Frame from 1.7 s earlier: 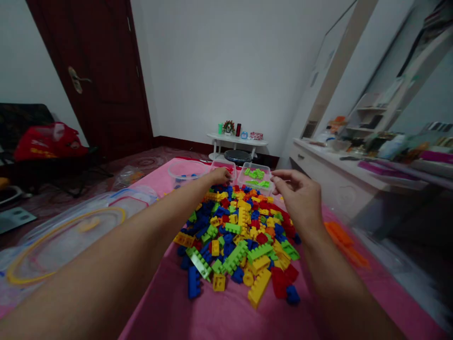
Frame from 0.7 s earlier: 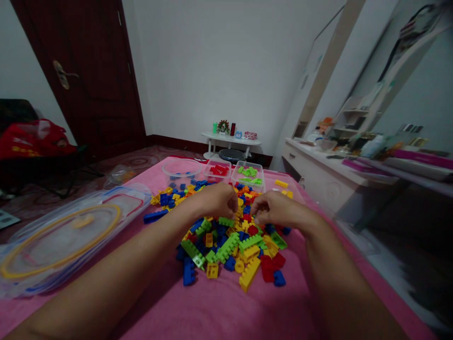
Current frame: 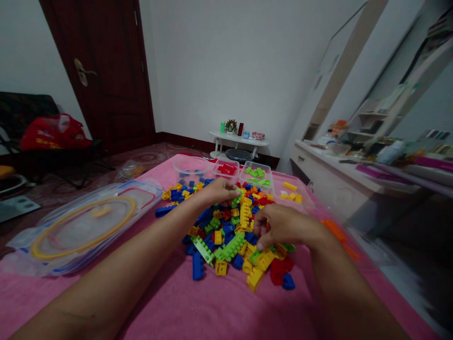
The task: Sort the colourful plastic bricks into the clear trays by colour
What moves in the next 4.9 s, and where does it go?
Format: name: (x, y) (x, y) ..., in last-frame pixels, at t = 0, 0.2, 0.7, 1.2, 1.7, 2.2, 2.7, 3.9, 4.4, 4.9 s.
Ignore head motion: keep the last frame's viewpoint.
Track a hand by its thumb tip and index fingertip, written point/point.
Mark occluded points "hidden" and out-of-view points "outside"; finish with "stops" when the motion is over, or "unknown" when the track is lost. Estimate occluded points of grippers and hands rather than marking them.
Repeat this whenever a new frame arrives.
bunch of green bricks: (237, 194) (237, 192) (240, 228) (243, 221) (247, 187) (245, 187) (252, 187) (251, 192) (250, 190) (250, 183)
left hand: (243, 195)/(239, 197) (244, 192)/(240, 194) (239, 237)/(246, 233) (236, 231)/(247, 220) (237, 193)/(243, 181) (247, 184)/(247, 183) (247, 195)/(250, 187) (246, 186)/(251, 175) (236, 166)/(245, 172) (217, 168)/(221, 168)
right hand: (260, 248)/(258, 237) (264, 253)/(258, 245) (277, 237)/(266, 235) (270, 224)/(268, 229) (266, 195)/(265, 191) (255, 189)/(258, 180) (251, 191)/(255, 182) (247, 190)/(250, 185) (246, 184)/(248, 184) unknown

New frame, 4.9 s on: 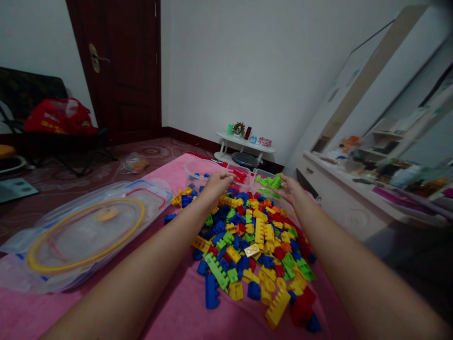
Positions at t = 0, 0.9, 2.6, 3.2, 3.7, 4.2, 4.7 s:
bunch of green bricks: (275, 201) (273, 188) hidden hidden hidden hidden hidden
bunch of yellow bricks: hidden (257, 202) (307, 208) (312, 211) hidden hidden hidden
bunch of yellow bricks: hidden hidden (264, 234) (260, 230) (280, 215) (315, 200) (298, 206)
left hand: (234, 178)/(237, 177) (255, 196)/(249, 200) (260, 205)/(260, 207) (252, 223)/(254, 217) (251, 233)/(255, 233) (250, 201)/(250, 200) (245, 179)/(245, 178)

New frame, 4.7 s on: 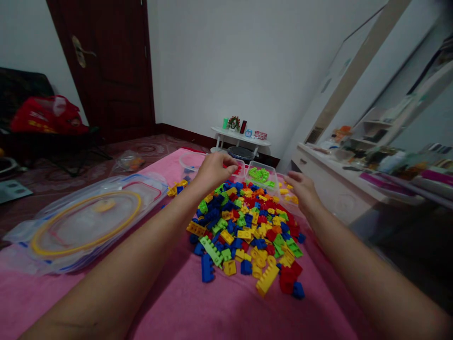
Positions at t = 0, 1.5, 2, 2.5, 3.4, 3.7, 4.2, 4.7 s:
pile of mixed-colour plastic bricks: (241, 230) (228, 233) hidden hidden (253, 236) stops
long blue brick: (171, 210) (171, 210) hidden hidden (274, 185) (266, 183) (249, 186) (205, 164)
left hand: (236, 168)/(237, 167) (263, 166)/(273, 165) (242, 147)/(250, 148) (241, 154)/(245, 155) (252, 204)/(255, 199) (255, 186)/(259, 185) (256, 177)/(253, 176) (217, 162)/(209, 161)
right hand: (283, 178)/(285, 174) (185, 203)/(187, 197) unknown

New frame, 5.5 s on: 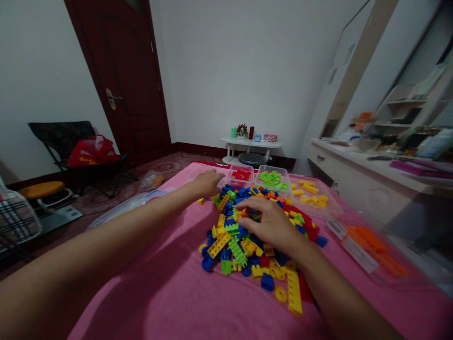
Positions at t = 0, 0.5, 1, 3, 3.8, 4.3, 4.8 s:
pile of mixed-colour plastic bricks: (260, 240) (269, 231) (265, 240) stops
bunch of blue bricks: hidden hidden (265, 201) (242, 185) (206, 183) hidden hidden
left hand: (220, 190)/(224, 178) (241, 187)/(244, 185) (229, 208)/(231, 203) (253, 178)/(254, 180) (218, 197)/(221, 196) (204, 208)/(206, 207) (201, 210)/(207, 211)
right hand: (241, 220)/(235, 210) (228, 238)/(225, 229) (262, 206)/(259, 198) (266, 192)/(266, 178) (265, 194)/(261, 186) (258, 200)/(252, 196) (254, 205)/(246, 203)

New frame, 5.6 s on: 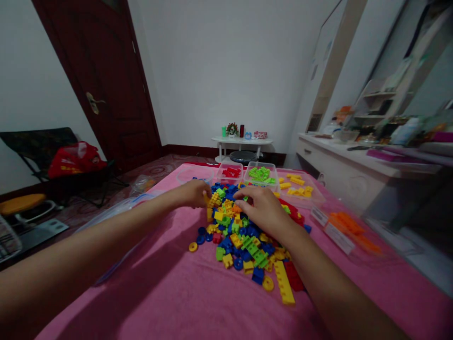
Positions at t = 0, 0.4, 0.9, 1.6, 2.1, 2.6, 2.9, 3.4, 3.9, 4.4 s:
small yellow brick: (207, 197) hidden hidden (289, 183) hidden hidden hidden hidden hidden hidden
bunch of orange bricks: hidden hidden (251, 208) (247, 208) (260, 202) (264, 206) (287, 200) (347, 213) (346, 219) (345, 226)
left hand: (206, 208)/(211, 203) (256, 199)/(265, 191) (238, 188)/(240, 184) (248, 213)/(248, 201) (245, 205)/(248, 201) (261, 202)/(256, 191) (267, 199)/(264, 196) (250, 200)/(255, 192) (245, 203)/(249, 201) (258, 197)/(255, 193)
right hand: (239, 200)/(232, 198) (246, 186)/(243, 181) unknown

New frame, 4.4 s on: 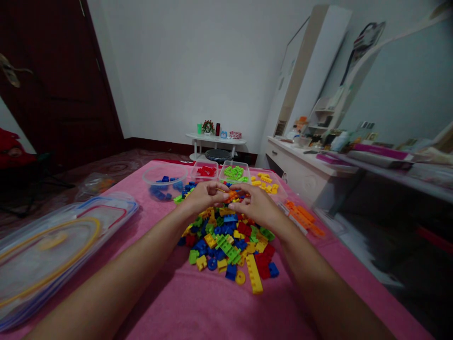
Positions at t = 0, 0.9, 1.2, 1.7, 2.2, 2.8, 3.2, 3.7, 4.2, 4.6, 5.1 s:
bunch of yellow bricks: hidden hidden (224, 208) (221, 215) (221, 193) (225, 200) (228, 193) (236, 187) (262, 180) (257, 181) (257, 181)
left hand: (232, 195)/(229, 192) (229, 214)/(232, 207) (219, 211)/(225, 205) (210, 218)/(212, 205) (222, 200)/(219, 200) (229, 197)/(224, 209) (224, 195)/(224, 196) (227, 202)/(225, 192) (216, 194)/(218, 187) (202, 191)/(205, 182) (213, 204)/(220, 191)
right hand: (231, 205)/(229, 189) (251, 204)/(249, 200) (232, 216)/(230, 209) (232, 218)/(230, 215) (229, 200)/(231, 195) (223, 202)/(225, 200) (227, 194)/(228, 194) (230, 190)/(232, 192) (261, 168)/(268, 167) (236, 189)/(234, 184) (227, 204)/(220, 197)

